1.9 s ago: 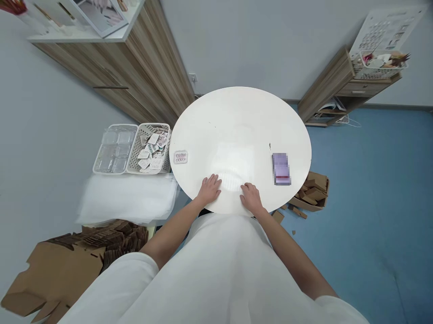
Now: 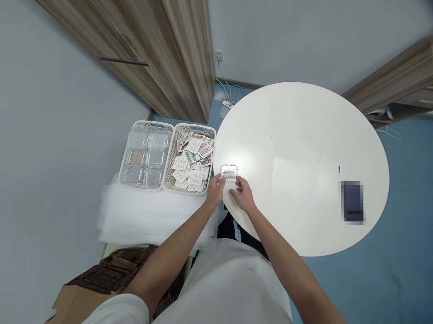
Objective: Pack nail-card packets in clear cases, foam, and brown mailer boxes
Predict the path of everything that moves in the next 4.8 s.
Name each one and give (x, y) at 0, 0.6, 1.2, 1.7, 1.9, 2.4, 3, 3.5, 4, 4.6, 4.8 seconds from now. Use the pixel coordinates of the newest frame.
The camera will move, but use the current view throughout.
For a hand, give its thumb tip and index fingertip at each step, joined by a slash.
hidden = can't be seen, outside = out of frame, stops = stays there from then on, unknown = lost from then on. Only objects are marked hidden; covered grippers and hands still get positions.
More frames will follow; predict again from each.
clear plastic case with nail card: (229, 173) (264, 193) (292, 218) (293, 222) (289, 220) (287, 219) (292, 226) (290, 232) hidden hidden hidden
white foam sheet: (293, 193) (293, 193) (293, 193) (293, 193) (293, 193) (293, 193) (291, 203) (289, 209) (290, 204) (284, 205) (283, 204)
left hand: (223, 178)/(220, 174) (258, 197)/(255, 191) (284, 230)/(284, 217) (284, 235)/(286, 219) (282, 239)/(291, 224) (282, 237)/(289, 222) (285, 235)/(289, 230) (286, 242)/(287, 233) (293, 228)/(290, 223) (284, 215)/(279, 218) (279, 212)/(277, 209)
right hand: (231, 191)/(236, 176) (266, 214)/(270, 198) (306, 238)/(301, 226) (301, 237)/(300, 223) (298, 236)/(293, 222) (297, 231)/(292, 222) (295, 246)/(298, 226) (302, 246)/(297, 234) (309, 230)/(302, 224) (301, 219)/(292, 216) (302, 219)/(292, 215)

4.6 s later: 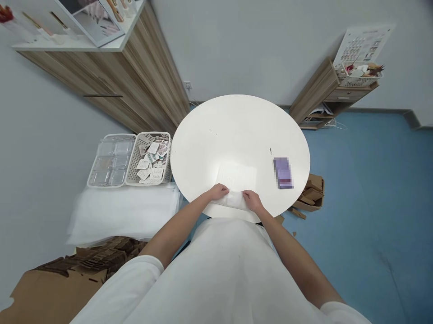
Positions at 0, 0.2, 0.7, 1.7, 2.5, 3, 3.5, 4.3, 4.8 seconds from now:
white foam sheet: (235, 188) (236, 188) (235, 187) (235, 189) (233, 187) (236, 187) (234, 188) (231, 188) (226, 190)
left hand: (229, 192)/(226, 197) (227, 192)/(227, 191) (224, 195)/(232, 194) (231, 200)/(230, 199) (217, 190)/(214, 192) (231, 208)/(237, 195) (228, 210)/(237, 197) (231, 217)/(238, 202) (217, 205)/(210, 192)
right hand: (245, 194)/(240, 194) (246, 195)/(240, 194) (243, 204)/(237, 200) (239, 202)/(239, 200) (250, 191)/(249, 189) (248, 196)/(257, 190) (245, 194)/(247, 192) (241, 196)/(238, 191) (236, 202)/(235, 188)

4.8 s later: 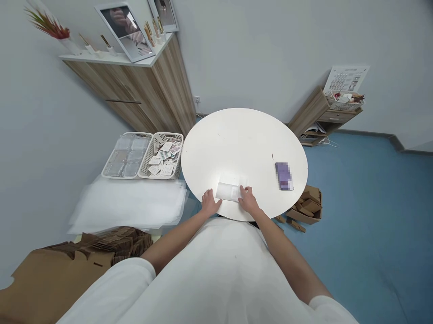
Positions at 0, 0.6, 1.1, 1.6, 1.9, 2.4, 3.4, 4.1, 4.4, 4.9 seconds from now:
white foam sheet: (229, 191) (227, 191) (231, 189) (231, 189) (231, 190) (231, 197) (232, 190) (231, 190) (217, 181) (194, 158)
left hand: (223, 201)/(216, 190) (218, 196)/(216, 196) (232, 199)/(233, 200) (230, 204)/(235, 194) (230, 205)/(234, 194) (226, 208)/(232, 202) (228, 198)/(228, 191) (225, 196)/(223, 191) (213, 187)/(209, 182) (192, 170)/(188, 162)
right hand: (240, 199)/(240, 187) (236, 202)/(236, 189) (235, 202)/(233, 189) (235, 202)/(235, 190) (234, 207)/(232, 193) (234, 210)/(233, 205) (236, 205)/(235, 194) (236, 202)/(236, 192) (220, 191)/(221, 182) (197, 168)/(198, 160)

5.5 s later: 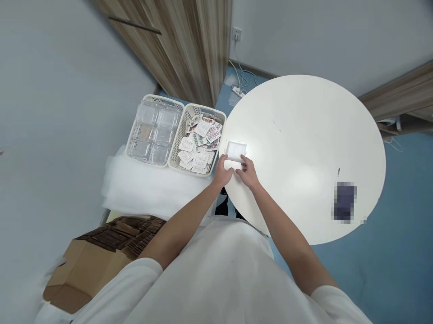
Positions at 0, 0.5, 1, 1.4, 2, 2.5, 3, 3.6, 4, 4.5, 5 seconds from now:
brown cardboard mailer box: (87, 270) (87, 270) (87, 270) (87, 270) (118, 268) (117, 272) (107, 277) (102, 279) (99, 282) (86, 281) (104, 281)
left hand: (230, 169)/(227, 155) (232, 185)/(228, 168) (227, 226)/(228, 208) (186, 294)/(182, 270) outside/(132, 311) (135, 322)/(133, 308) outside/(130, 303) (124, 323)/(133, 313) outside/(131, 314) outside outside
right hand: (238, 171)/(242, 156) (245, 195)/(244, 184) (260, 232)/(252, 219) (230, 251)/(221, 238) (151, 274)/(140, 264) (132, 292)/(123, 280) (109, 313)/(106, 293) (114, 322)/(106, 295) outside/(103, 316) (124, 319)/(130, 286) (119, 300)/(111, 280)

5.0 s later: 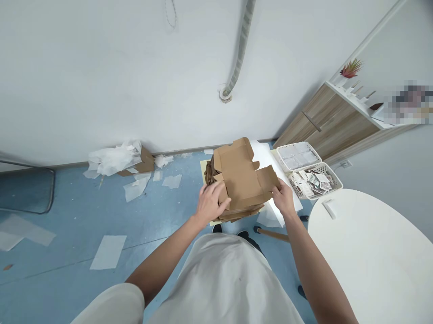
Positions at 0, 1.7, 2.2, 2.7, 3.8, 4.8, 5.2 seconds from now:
brown cardboard mailer box: (242, 176) (376, 303) (372, 289) (367, 283) (367, 283) (348, 282) (351, 285)
left hand: (229, 200)/(226, 185) (354, 269)/(352, 263) (347, 255)/(345, 247) (335, 279)/(345, 276) (343, 276)/(369, 273) (320, 265)/(340, 248) (323, 259)/(327, 249)
right hand: (274, 187)/(271, 178) outside outside outside (396, 315)/(383, 308) (332, 307)/(358, 293) (339, 312)/(364, 299)

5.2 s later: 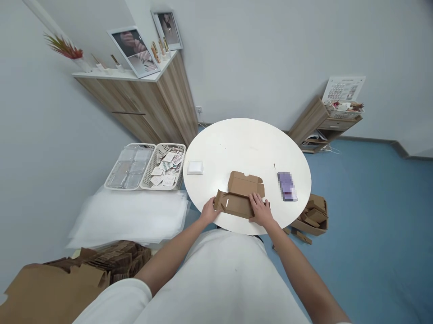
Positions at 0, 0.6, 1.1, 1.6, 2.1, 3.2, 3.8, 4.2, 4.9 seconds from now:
brown cardboard mailer box: (242, 197) (243, 189) (243, 187) (242, 188) (243, 187) (242, 189) (246, 188) (249, 190) (253, 190)
left hand: (220, 209)/(217, 198) (222, 201)/(222, 197) (233, 199)/(226, 196) (228, 196)/(227, 196) (228, 194)/(226, 194) (238, 214)/(230, 188) (243, 212)/(235, 187) (249, 216)/(239, 190) (251, 215)/(234, 191)
right hand: (251, 220)/(249, 195) (254, 212)/(251, 188) (251, 210)/(248, 186) (251, 211)/(247, 186) (252, 211)/(248, 186) (253, 211)/(247, 187) (270, 199)/(275, 192) (264, 200)/(264, 196) (264, 204)/(268, 198)

